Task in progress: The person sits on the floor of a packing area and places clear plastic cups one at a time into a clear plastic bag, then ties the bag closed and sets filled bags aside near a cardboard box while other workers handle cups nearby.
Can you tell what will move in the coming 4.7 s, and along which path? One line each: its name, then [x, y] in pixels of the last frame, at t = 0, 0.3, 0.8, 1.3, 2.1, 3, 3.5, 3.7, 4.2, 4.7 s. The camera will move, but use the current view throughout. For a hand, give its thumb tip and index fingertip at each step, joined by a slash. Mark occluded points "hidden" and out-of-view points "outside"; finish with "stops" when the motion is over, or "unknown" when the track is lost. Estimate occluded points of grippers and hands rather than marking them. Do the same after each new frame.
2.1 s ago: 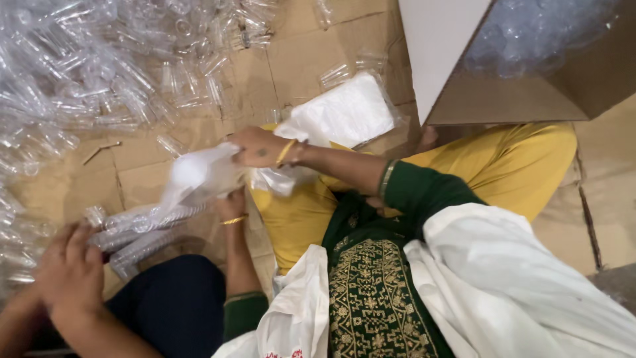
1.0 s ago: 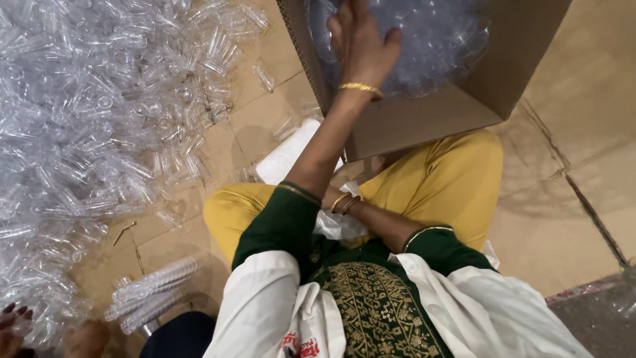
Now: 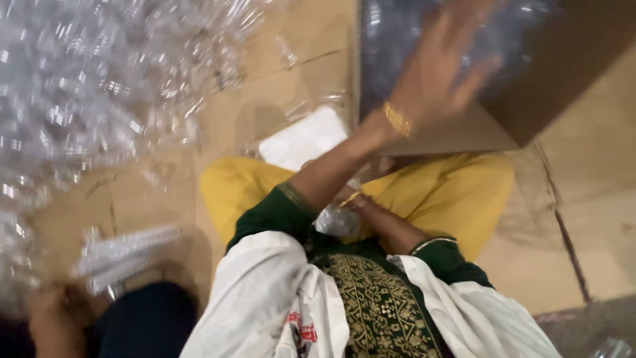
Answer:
bunch of clear plastic bags: [338, 217] [348, 175] [299, 164] [282, 179] [272, 189] [263, 195] [265, 173] [267, 179] [264, 195] [291, 173]
stack of clear cups: hidden [104, 245] [137, 225] [182, 196] [78, 252] stops
left hand: [496, 50]/outside [254, 145]/[215, 129] [190, 202]/[154, 205] [228, 177]/[193, 173] [226, 181]/[226, 181] [248, 192]/[238, 189] [215, 198]/[229, 204] [243, 183]/[239, 180] [220, 198]/[226, 195] [207, 187]/[198, 185]
right hand: [304, 180]/[302, 169] [344, 145]/[346, 137] [289, 137]/[291, 127] [264, 156]/[271, 137] [258, 157]/[259, 143] [242, 148]/[253, 151] [243, 158]/[247, 136] [246, 162]/[245, 135] [251, 150]/[253, 156] [238, 156]/[237, 149]

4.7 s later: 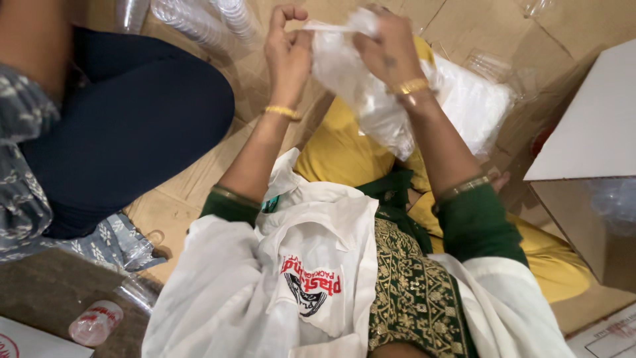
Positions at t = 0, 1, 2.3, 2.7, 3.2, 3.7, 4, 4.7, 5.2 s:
bunch of clear plastic bags: [380, 104] [396, 107] [409, 121] [406, 120] [394, 142] [391, 140] [386, 129] [391, 132] [392, 121]
stack of clear cups: [237, 16] [214, 11] [265, 28] [332, 16] stops
clear plastic bag: [333, 55] [315, 68] stops
left hand: [308, 34]/[303, 23] [258, 12]/outside [321, 59]/[296, 24] [343, 70]/[301, 11] [399, 117]/[394, 105] [378, 105]/[368, 77] [374, 88]/[375, 86] [383, 114]/[379, 75] [369, 86]/[367, 78]
right hand: [360, 40]/[364, 32] [405, 75]/[424, 64] [444, 59]/[434, 74] [440, 60]/[426, 77] [416, 69]/[402, 86] [421, 66]/[404, 84] [413, 58]/[400, 78] [427, 54]/[408, 74] [420, 58]/[401, 77]

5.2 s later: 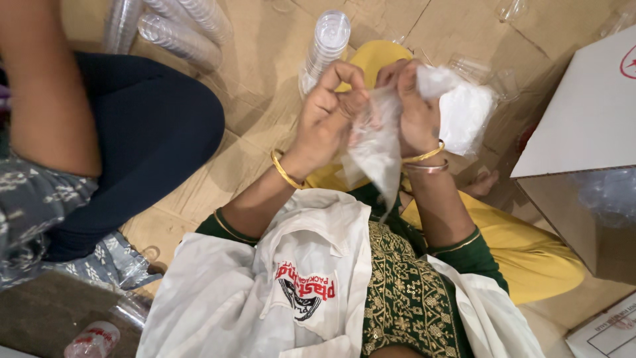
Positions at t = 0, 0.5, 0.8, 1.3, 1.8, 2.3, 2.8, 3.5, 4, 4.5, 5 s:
bunch of clear plastic bags: [388, 129] [384, 116] [377, 123] [386, 114] [375, 170] [358, 179] [358, 178] [365, 189] [369, 144] [388, 132] [384, 131]
stack of clear cups: [313, 78] [311, 74] [311, 72] [310, 71] [291, 88] [559, 222] [617, 95] hidden hidden hidden hidden
stack of clear cups: [329, 40] [329, 40] [329, 40] [350, 34] [284, 152] outside outside hidden hidden hidden hidden
clear plastic bag: [310, 82] [309, 77] [308, 75] [308, 73] [298, 91] [572, 233] [629, 101] hidden hidden hidden hidden
clear plastic bag: hidden [327, 96] [323, 45] [335, 47] [250, 139] [613, 166] [606, 65] hidden hidden hidden hidden
stack of clear cups: hidden hidden hidden hidden hidden hidden outside outside outside outside [275, 46]
left hand: [363, 96]/[362, 89] [295, 34]/[289, 22] [303, 34]/[301, 39] [331, 85]/[332, 62] [180, 3]/outside [458, 164]/[477, 129] [624, 108]/outside outside [319, 1]/outside [197, 13]/outside [285, 57]/[271, 29]
right hand: [410, 67]/[393, 86] [371, 58]/[379, 55] [352, 41]/[345, 38] [357, 60]/[362, 60] [380, 136]/[377, 129] [358, 140]/[364, 123] [354, 126]/[362, 101] [361, 135]/[374, 112] [388, 129]/[393, 115] [411, 110]/[418, 101] [409, 90]/[421, 86]

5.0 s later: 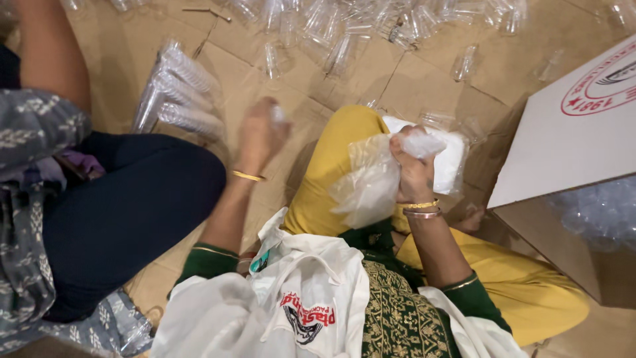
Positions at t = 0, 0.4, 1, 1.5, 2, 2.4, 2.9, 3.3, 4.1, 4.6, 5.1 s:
bunch of clear plastic bags: [376, 177] [367, 176] [362, 183] [362, 181] [360, 168] [361, 167] [343, 160] [346, 149] [367, 171] [372, 166] [370, 172]
stack of clear cups: [275, 116] [296, 127] stops
stack of clear cups: [191, 119] [191, 119] [191, 119] [191, 119] [191, 119] [191, 119] [191, 119] [191, 119] [242, 116] [221, 101] [291, 104]
left hand: [285, 124]/[272, 104] [324, 129]/[310, 103] [359, 152]/[355, 145] [367, 170]/[357, 143] [339, 138]/[339, 148] [338, 158]/[339, 165] [282, 112]/[281, 110] [282, 122]/[266, 114] [266, 120]/[231, 106] [264, 117]/[238, 100] [306, 128]/[283, 93]
right hand: [392, 141]/[402, 137] [377, 142]/[387, 136] [367, 143]/[372, 141] [381, 129]/[374, 135] [372, 132]/[372, 129] [379, 125]/[366, 128] [309, 111]/[310, 105] [334, 108]/[335, 85] [379, 123]/[385, 119] [394, 125]/[397, 122] [386, 124]/[383, 126]

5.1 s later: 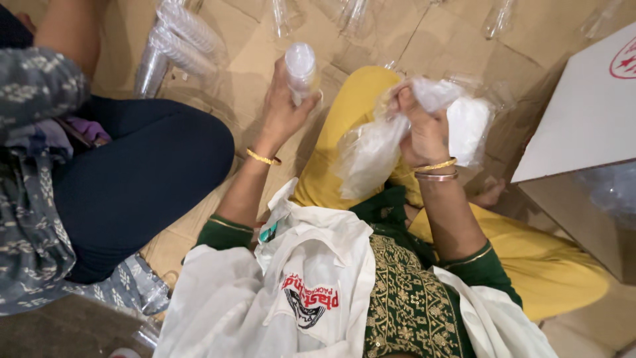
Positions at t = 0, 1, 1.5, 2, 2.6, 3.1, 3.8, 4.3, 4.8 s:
bunch of clear plastic bags: [383, 144] [348, 176] [323, 139] [348, 129] [361, 180] [389, 218] [392, 213] [430, 161] [414, 149]
stack of clear cups: [301, 92] [301, 92] [291, 95] [284, 97] [322, 122] [489, 211] hidden hidden hidden
stack of clear cups: [301, 68] [291, 73] [291, 73] [282, 72] [333, 176] outside hidden hidden hidden
clear plastic bag: [303, 97] [303, 97] [292, 99] [284, 100] [321, 122] [483, 214] hidden hidden hidden
clear plastic bag: hidden hidden [268, 101] [276, 82] [309, 156] [569, 181] hidden hidden hidden
left hand: [317, 95]/[292, 55] [291, 154]/[292, 128] [246, 52]/[253, 53] [297, 108]/[298, 93] [347, 135]/[350, 103] [465, 257]/[470, 239] [587, 223]/[609, 199] [417, 181]/[427, 136] [401, 171]/[407, 136]
right hand: [404, 92]/[400, 93] [338, 116]/[334, 131] [290, 60]/[295, 50] [305, 90]/[302, 86] [362, 141]/[355, 124] [382, 182]/[381, 170] [385, 169]/[382, 156] [453, 143]/[436, 139] [432, 135]/[430, 127]

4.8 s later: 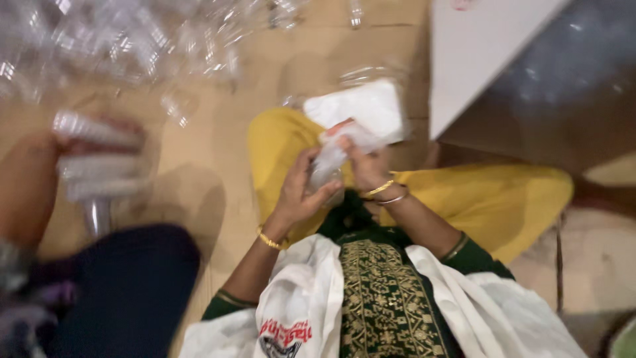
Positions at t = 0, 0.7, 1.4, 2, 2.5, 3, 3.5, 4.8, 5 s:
bunch of clear plastic bags: [333, 159] [363, 174] [348, 164] [355, 154] [344, 180] [366, 150] [391, 163] [390, 148] [378, 144]
clear plastic cup: [177, 109] [177, 101] [321, 98] [352, 113] [339, 139] [376, 124] [400, 102] [409, 94] [400, 92]
clear plastic cup: hidden hidden hidden [269, 49] [277, 89] [333, 98] [396, 78] [411, 71] [398, 70]
left hand: [333, 184]/[320, 153] [189, 101]/[154, 88] [323, 102]/[316, 86] [274, 48]/[253, 31] [288, 89]/[254, 68] [345, 111]/[325, 78] [373, 38]/[361, 39] [392, 73]/[386, 55] [387, 26]/[390, 29]
right hand: [339, 140]/[335, 134] [363, 115]/[357, 122] [340, 106]/[334, 87] [357, 88]/[346, 100] [325, 159]/[325, 129] [345, 145]/[371, 89] [421, 89]/[385, 97] [432, 87]/[400, 94] [409, 90]/[404, 86]

